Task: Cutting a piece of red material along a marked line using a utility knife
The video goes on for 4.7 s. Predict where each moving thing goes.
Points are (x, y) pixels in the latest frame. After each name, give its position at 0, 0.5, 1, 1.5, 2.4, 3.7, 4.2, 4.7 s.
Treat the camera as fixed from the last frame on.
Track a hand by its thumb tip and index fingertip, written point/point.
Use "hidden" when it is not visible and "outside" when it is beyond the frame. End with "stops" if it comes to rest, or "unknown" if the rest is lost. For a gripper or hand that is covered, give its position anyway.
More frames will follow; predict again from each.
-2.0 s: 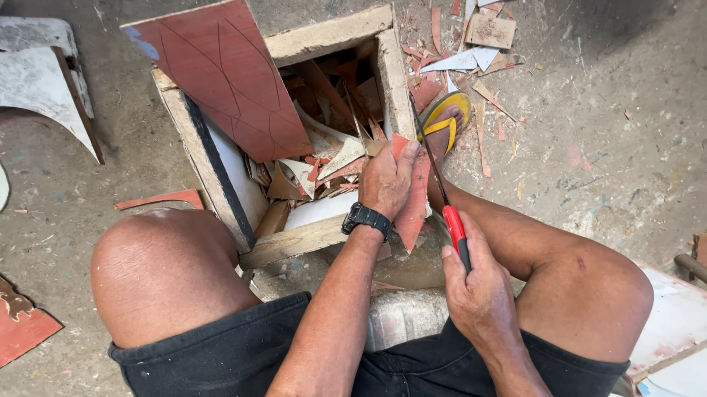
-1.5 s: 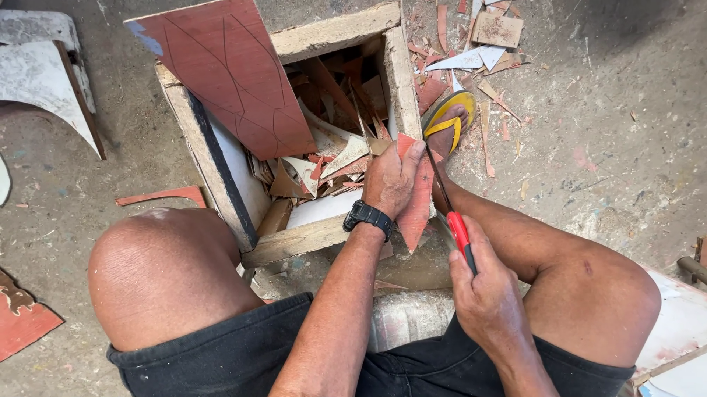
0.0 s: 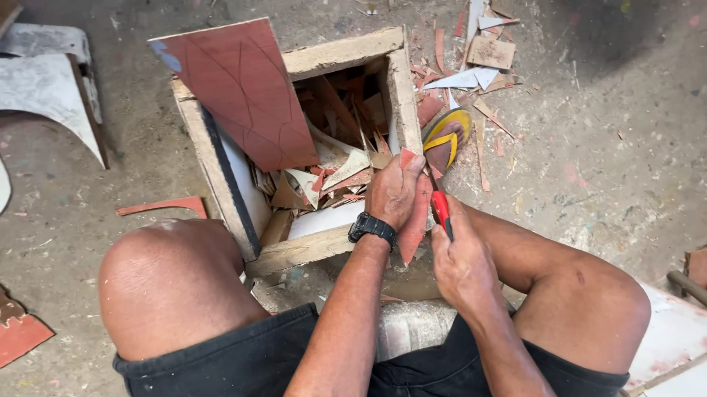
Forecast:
red-handled hand saw: (440, 202) (434, 195) (467, 202) (452, 231) (440, 210) (438, 200) (450, 239) (452, 241)
left hand: (416, 155)/(415, 166) (420, 158)/(416, 160) (418, 159)/(411, 171) (418, 158)/(406, 173) (420, 158)/(410, 171) (417, 175)/(410, 178) stops
right hand: (440, 227)/(445, 193) (434, 211)/(438, 179) (466, 238)/(476, 201) (453, 272)/(458, 230) (437, 231)/(442, 197) (438, 225)/(439, 193) (450, 276)/(453, 236) (453, 281)/(456, 241)

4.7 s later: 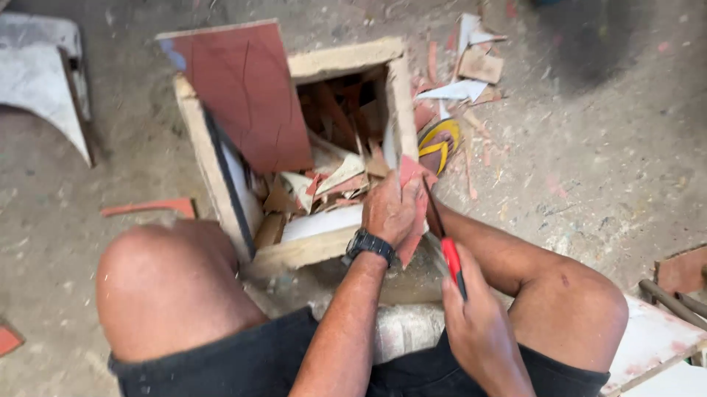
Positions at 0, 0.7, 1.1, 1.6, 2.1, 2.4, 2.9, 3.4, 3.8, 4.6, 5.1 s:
red-handled hand saw: (447, 243) (450, 246) (432, 206) (443, 231) (436, 212) (447, 232) (431, 205) (453, 249) (443, 226) (431, 193) (438, 206)
small leaf-shaped red plywood piece: (414, 212) (414, 211) (414, 207) (413, 207) (415, 207) (414, 207) (415, 205) (414, 206) (415, 206) (415, 199) (415, 195)
right hand: (449, 281)/(451, 243) (447, 275)/(449, 232) (433, 228)/(437, 197) (443, 262)/(442, 225) (432, 231)/(437, 199) (447, 263)/(447, 223) (430, 224)/(435, 194) (457, 284)/(452, 246) (444, 256)/(444, 218) (427, 211)/(433, 182) (442, 236)/(444, 202)

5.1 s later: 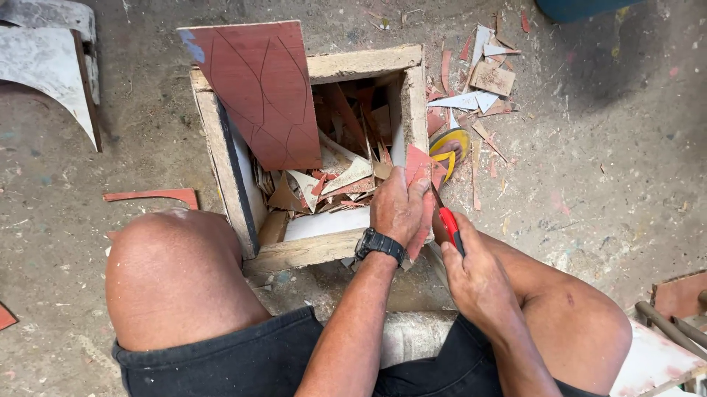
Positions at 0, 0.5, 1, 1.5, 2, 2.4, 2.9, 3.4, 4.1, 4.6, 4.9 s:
red-handled hand saw: (446, 216) (441, 198) (452, 215) (443, 201) (442, 203) (458, 243) (456, 233) (442, 209) (442, 207) (444, 211) (450, 230)
small leaf-shaped red plywood piece: (422, 203) (422, 199) (422, 186) stops
right hand: (448, 246)/(452, 212) (437, 219)/(446, 190) (452, 244)/(456, 208) (443, 221)/(447, 188) (439, 223)/(443, 190) (460, 279)/(462, 240) (453, 266)/(456, 223) (441, 225)/(446, 193) (440, 221)/(440, 189) (440, 238)/(438, 203) (449, 254)/(454, 216)

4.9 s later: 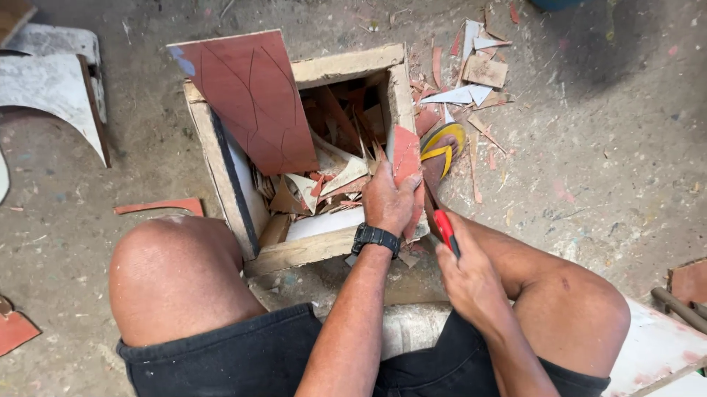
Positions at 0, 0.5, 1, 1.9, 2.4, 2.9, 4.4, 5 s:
red-handled hand saw: (442, 221) (440, 219) (459, 208) (483, 230) (496, 273) (490, 312) (470, 235) (523, 239)
small leaf-shaped red plywood piece: (409, 182) (407, 180) (398, 184) (449, 279) (446, 275) (448, 294) (404, 247) (400, 219)
left hand: (417, 175)/(400, 175) (415, 173)/(400, 173) (404, 190)/(397, 196) (442, 303)/(451, 285) (444, 325)/(407, 274) (464, 346)/(449, 328) (441, 318)/(422, 323) (421, 221)/(408, 225)
right hand: (441, 244)/(446, 207) (436, 239)/(434, 209) (456, 239)/(466, 207) (459, 276)/(454, 250) (484, 306)/(468, 307) (471, 346)/(471, 328) (464, 264)/(457, 265) (509, 272)/(542, 233)

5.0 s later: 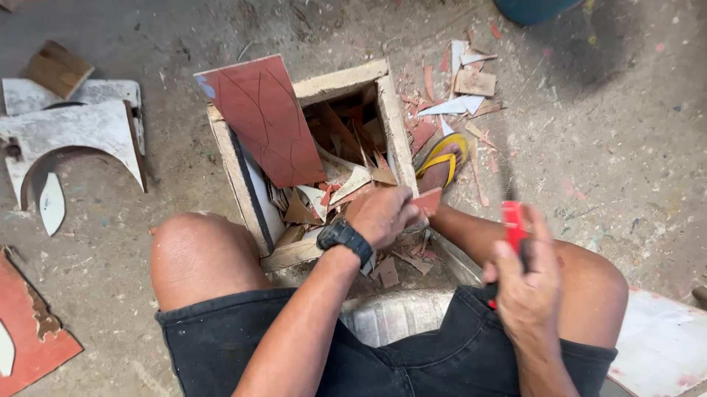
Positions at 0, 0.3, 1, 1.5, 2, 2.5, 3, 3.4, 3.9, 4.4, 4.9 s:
red-handled hand saw: (511, 214) (473, 217) (449, 232) (451, 239) (445, 228) (432, 203) (428, 193) (440, 192) (447, 228) (433, 211) (427, 202)
left hand: (420, 211)/(408, 217) (411, 198)/(391, 191) (417, 189)/(402, 197) (421, 192)/(405, 196) (411, 186)/(405, 192) (412, 186)/(405, 194) (412, 187)/(408, 195) (411, 190)/(409, 197) (418, 190)/(404, 195) (407, 187)/(403, 193) (413, 196)/(405, 197)
right hand: (501, 245)/(529, 208) (474, 256)/(485, 219) (453, 265)/(459, 233) (456, 270)/(460, 237) (446, 257)/(450, 224) (431, 221)/(434, 195) (428, 208)/(432, 187) (439, 218)/(445, 190) (453, 260)/(455, 227) (439, 230)/(437, 202) (432, 221)/(434, 196)

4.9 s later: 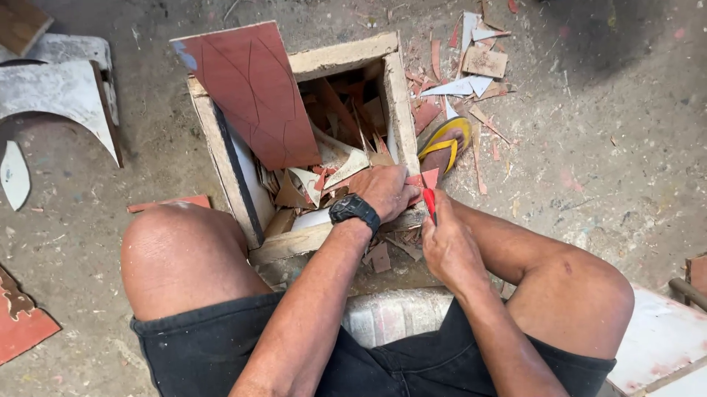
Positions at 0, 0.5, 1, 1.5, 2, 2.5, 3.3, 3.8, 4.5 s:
red-handled hand saw: (429, 198) (429, 178) (450, 231) (441, 226) (430, 202) (431, 195) (447, 214) (475, 211) (445, 227)
left hand: (413, 189)/(404, 189) (412, 184)/(408, 187) (416, 187)/(400, 190) (408, 184)/(398, 188) (413, 184)/(404, 189) (415, 188)/(405, 187) (421, 176)/(395, 176) (422, 185)/(398, 153) (418, 183)/(398, 176)
right hand: (432, 219)/(435, 191) (425, 196)/(429, 172) (453, 264)/(454, 229) (444, 252)/(439, 220) (427, 221)/(429, 194) (427, 216)/(430, 190) (446, 242)/(453, 212) (467, 246)/(477, 214) (447, 260)/(450, 225)

